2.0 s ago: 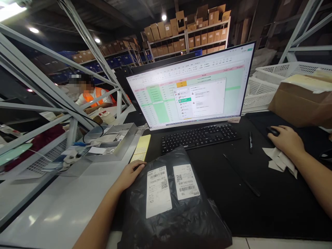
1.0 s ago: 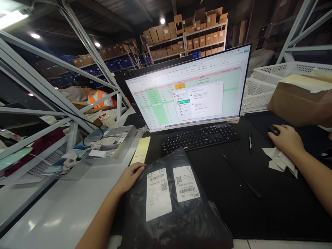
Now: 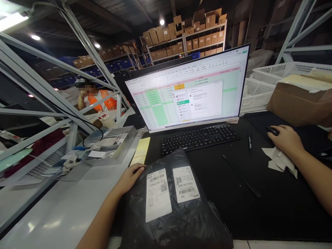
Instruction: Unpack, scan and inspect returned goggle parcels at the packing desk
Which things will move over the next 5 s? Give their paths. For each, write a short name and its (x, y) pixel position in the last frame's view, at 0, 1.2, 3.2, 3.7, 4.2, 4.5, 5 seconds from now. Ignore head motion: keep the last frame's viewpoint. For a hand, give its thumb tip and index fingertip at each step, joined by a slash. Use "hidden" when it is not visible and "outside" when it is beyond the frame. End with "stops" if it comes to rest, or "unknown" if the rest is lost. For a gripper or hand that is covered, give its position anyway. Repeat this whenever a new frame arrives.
gray handheld barcode scanner: (331, 154) (331, 154) (280, 183) outside (331, 155) stops
left hand: (145, 167)/(147, 167) (145, 167)/(147, 167) (149, 174)/(153, 167) (150, 172)/(153, 166) (142, 166)/(144, 165) (145, 169)/(148, 167) (145, 169)/(148, 167)
right hand: (268, 132)/(271, 127) (270, 132)/(272, 127) (289, 180)/(301, 177) outside (268, 132)/(274, 127) stops

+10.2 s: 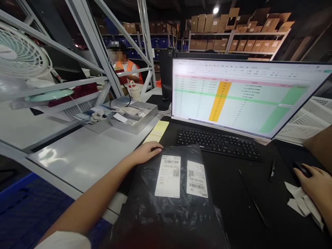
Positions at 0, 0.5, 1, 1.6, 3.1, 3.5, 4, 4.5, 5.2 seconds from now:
black computer mouse: (303, 170) (302, 169) (299, 154) (306, 174) stops
left hand: (161, 150)/(165, 149) (162, 149)/(164, 149) (166, 150)/(167, 147) (199, 147)/(192, 142) (199, 145)/(193, 137) (199, 147)/(194, 138) (198, 145)/(193, 137) stops
right hand: (294, 170)/(302, 164) (295, 167)/(302, 162) (295, 152)/(292, 150) (203, 145)/(202, 139) (207, 144)/(212, 138) (214, 140)/(220, 136) (213, 140)/(220, 136) (213, 139)/(217, 134) (210, 140)/(214, 135)

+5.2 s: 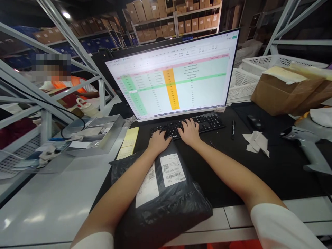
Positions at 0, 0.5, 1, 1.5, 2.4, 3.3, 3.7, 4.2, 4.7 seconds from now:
right hand: (180, 128)/(182, 122) (178, 132)/(177, 128) (175, 135)/(173, 131) (177, 133)/(176, 125) (194, 118)/(194, 115) (171, 132)/(170, 130) (176, 135)/(178, 129) (174, 137)/(173, 133) (180, 132)/(183, 126)

